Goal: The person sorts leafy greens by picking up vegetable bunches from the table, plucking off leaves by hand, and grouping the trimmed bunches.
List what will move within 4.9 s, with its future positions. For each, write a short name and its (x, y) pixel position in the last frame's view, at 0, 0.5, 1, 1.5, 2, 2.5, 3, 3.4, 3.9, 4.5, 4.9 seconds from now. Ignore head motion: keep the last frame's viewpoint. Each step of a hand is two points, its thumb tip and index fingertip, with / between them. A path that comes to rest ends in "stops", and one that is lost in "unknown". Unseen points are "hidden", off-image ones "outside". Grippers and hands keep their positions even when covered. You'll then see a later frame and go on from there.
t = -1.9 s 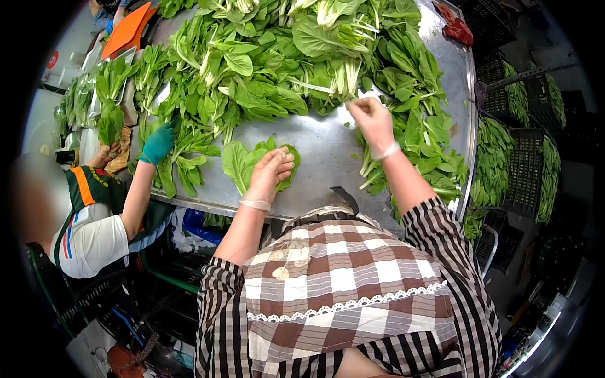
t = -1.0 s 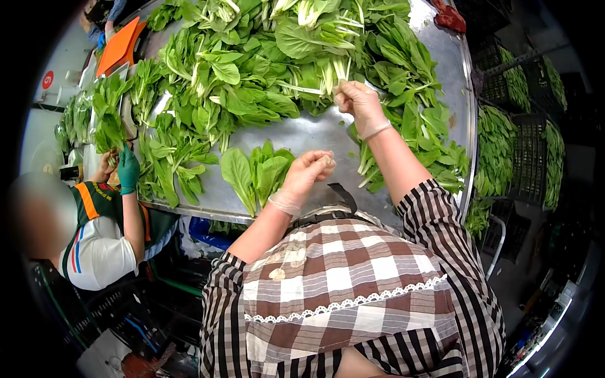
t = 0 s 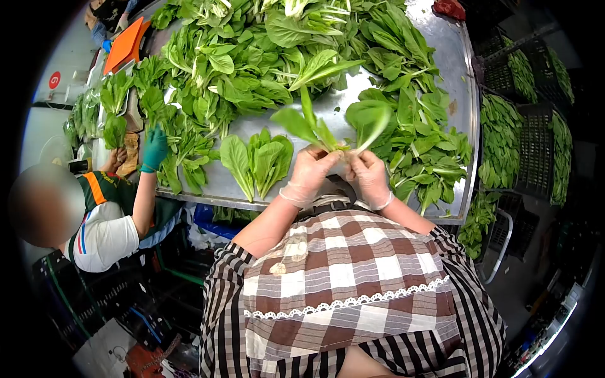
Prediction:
slender bok choy bunch: (307, 125) (273, 73) (291, 109) (299, 121) (288, 128) (276, 136) (267, 142) (279, 142) (287, 137) (253, 142) (225, 144)
broad bok choy leaf: (369, 119) (345, 111) (345, 111) (345, 111) (345, 111) (345, 111) hidden hidden hidden hidden hidden
leafy green bunch: hidden hidden hidden hidden hidden hidden (316, 67) (343, 107) (333, 123) (455, 115) (487, 193)
left hand: (339, 153)/(341, 146) (299, 86)/(285, 80) (317, 129)/(318, 125) (329, 147)/(328, 142) (319, 143)/(318, 139) (311, 139)/(307, 132) (302, 143)/(298, 139) (313, 147)/(309, 139) (313, 157)/(313, 146) (264, 155)/(262, 150) (234, 157)/(228, 154)
right hand: (351, 155)/(346, 155) (330, 151)/(326, 155) (323, 133)/(320, 135) (334, 157)/(330, 161) (329, 144)/(327, 144) (347, 132)/(341, 135) (315, 79)/(325, 83) (341, 142)/(335, 146) (320, 171)/(318, 165) (434, 137)/(431, 140) (473, 197)/(472, 208)

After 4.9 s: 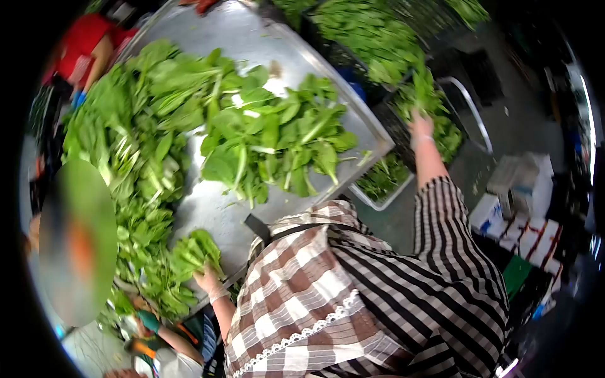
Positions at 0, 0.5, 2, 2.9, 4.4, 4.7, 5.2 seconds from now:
small bok choy bunch: hidden hidden (197, 202) (199, 220) (183, 212) (186, 222) (196, 214)
long-leafed bok choy bunch: hidden hidden hidden hidden (187, 167) (197, 161) (192, 192)
left hand: (205, 261)/(200, 261) (218, 267)/(208, 270) (223, 213)/(218, 205) (221, 216)/(223, 209) (205, 211)/(205, 210) (201, 216)/(201, 216) (216, 213)/(213, 209)
right hand: (413, 107)/(422, 115) (198, 183)/(201, 180) (230, 213)/(228, 210) (231, 217)/(234, 215) (222, 195)/(225, 193) (229, 187)/(231, 185) (227, 217)/(221, 218)

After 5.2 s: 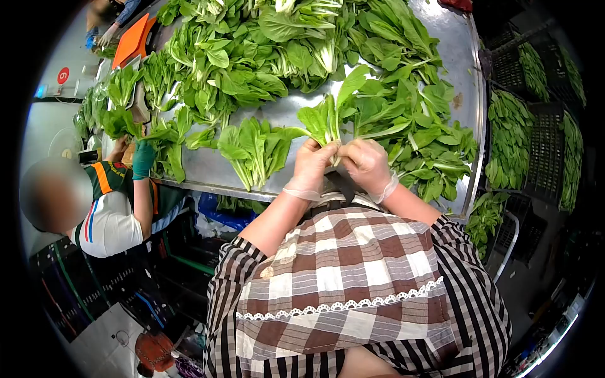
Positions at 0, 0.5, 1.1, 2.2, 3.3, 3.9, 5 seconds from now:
small bok choy bunch: (317, 125) (312, 123) (322, 124) (295, 126) (350, 170) (263, 133) (277, 128)
long-leafed bok choy bunch: (338, 109) (316, 98) (328, 99) hidden hidden hidden hidden
left hand: (337, 143)/(334, 138) (329, 142)/(326, 137) (335, 149)/(334, 144) (329, 143)/(329, 140) (341, 167)/(347, 150) (293, 148)/(296, 147) (308, 144)/(310, 140)
right hand: (345, 156)/(343, 152) (358, 131)/(359, 119) (360, 114)/(363, 107) (341, 145)/(340, 148) (351, 137)/(344, 143) (297, 113)/(301, 108) (336, 73)/(338, 78)

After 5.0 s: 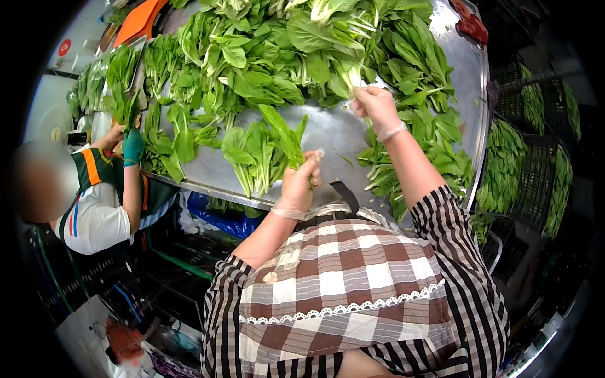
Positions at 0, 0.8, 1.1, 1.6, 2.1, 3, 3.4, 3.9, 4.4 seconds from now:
small bok choy bunch: (287, 137) (305, 130) (309, 135) (302, 129) (301, 134) (247, 146) (253, 145) (256, 148) hidden
tall bok choy bunch: (351, 72) (333, 114) (322, 121) (307, 122) (306, 135) (250, 144) (258, 143) (260, 146) hidden
pale bok choy bunch: hidden (362, 96) (362, 96) (362, 96) (362, 96) (362, 96) (367, 100) (373, 101) (347, 121)
left hand: (316, 157)/(318, 154) (341, 158)/(336, 148) (338, 162)/(336, 158) (332, 160)/(334, 148) (335, 162)/(336, 152) (255, 175)/(241, 162) (256, 175)/(239, 159) (257, 177)/(244, 163) (334, 162)/(324, 150)
right hand: (351, 92)/(352, 96) (341, 166)/(350, 163) (339, 170)/(348, 165) (345, 160)/(342, 157) (342, 161)/(345, 157) (338, 132)/(342, 134) (357, 130)/(372, 126) (372, 131)/(372, 135) (350, 164)/(351, 159)

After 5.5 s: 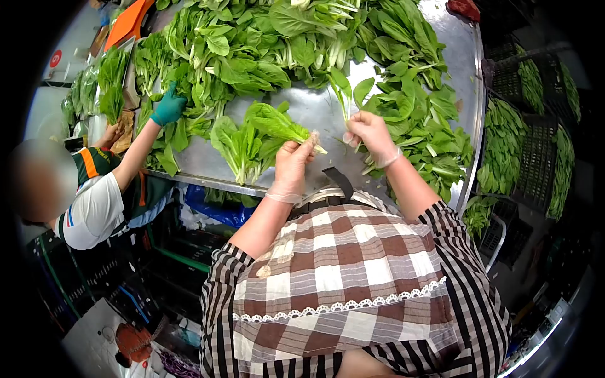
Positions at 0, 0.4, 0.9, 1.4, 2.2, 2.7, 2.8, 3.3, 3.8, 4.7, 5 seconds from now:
pale bok choy bunch: (282, 126) (291, 120) (276, 121) (271, 118) (309, 122) (284, 133) (277, 127) (271, 117) (285, 113) (285, 120) (282, 117)
white-stemmed bok choy bunch: hidden hidden (334, 55) (348, 74) (338, 112) (292, 110) (280, 107) (280, 107) (286, 103) hidden hidden
large bok choy bunch: hidden hidden hidden hidden hidden hidden hidden (340, 52) (345, 92) (321, 112) (327, 107)
left hand: (313, 138)/(314, 139) (304, 141)/(303, 138) (295, 139)/(292, 139) (291, 135)/(291, 137) (325, 152)/(333, 144) (316, 146)/(311, 134) (306, 140)/(301, 130) (294, 135)/(298, 129) (320, 136)/(312, 132) (324, 142)/(318, 140) (319, 141)/(319, 137)
right hand: (347, 124)/(347, 126) (325, 144)/(326, 137) (333, 78)/(334, 81) (343, 106)/(342, 111) (330, 163)/(323, 169) (331, 149)/(324, 150) (349, 131)/(340, 132) (335, 66)/(342, 70) (341, 142)/(337, 139) (329, 162)/(336, 160) (335, 149)/(334, 145)

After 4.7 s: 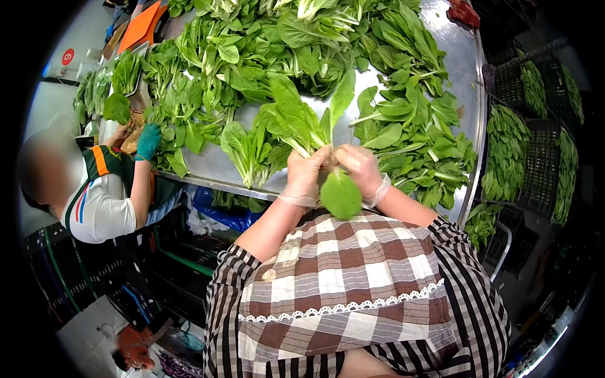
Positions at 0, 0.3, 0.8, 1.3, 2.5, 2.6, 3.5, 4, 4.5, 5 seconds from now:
trimmed bok choy bundle: (251, 151) (251, 151) (251, 151) (251, 151) (251, 146) (246, 145) (236, 143) stops
pale bok choy bunch: (291, 123) (289, 120) (289, 116) (289, 120) (272, 147) (267, 146) (255, 135) (255, 135) hidden hidden
large bok choy bunch: (326, 118) (332, 114) (311, 110) (322, 110) (290, 144) (284, 144) (286, 147) hidden hidden hidden
broad-leafed bok choy bunch: (303, 31) (303, 31) (303, 31) (303, 31) (303, 31) (303, 31) (313, 29) (315, 71) (302, 121) (288, 133)
left hand: (329, 146)/(323, 145) (324, 146)/(324, 142) (329, 148)/(331, 141) (324, 150)/(328, 138) (283, 167)/(271, 142) (274, 167)/(262, 144) (286, 174)/(265, 142) (315, 125)/(316, 113) (324, 144)/(321, 127) (316, 147)/(311, 131)
right hand: (333, 166)/(340, 164) (339, 154)/(339, 150) (342, 148)/(339, 151) (342, 155)/(336, 156) (360, 157)/(354, 147) (366, 166)/(358, 152) (345, 47)/(354, 42) (339, 108)/(333, 117) (334, 145)/(331, 150) (346, 71)/(349, 62)

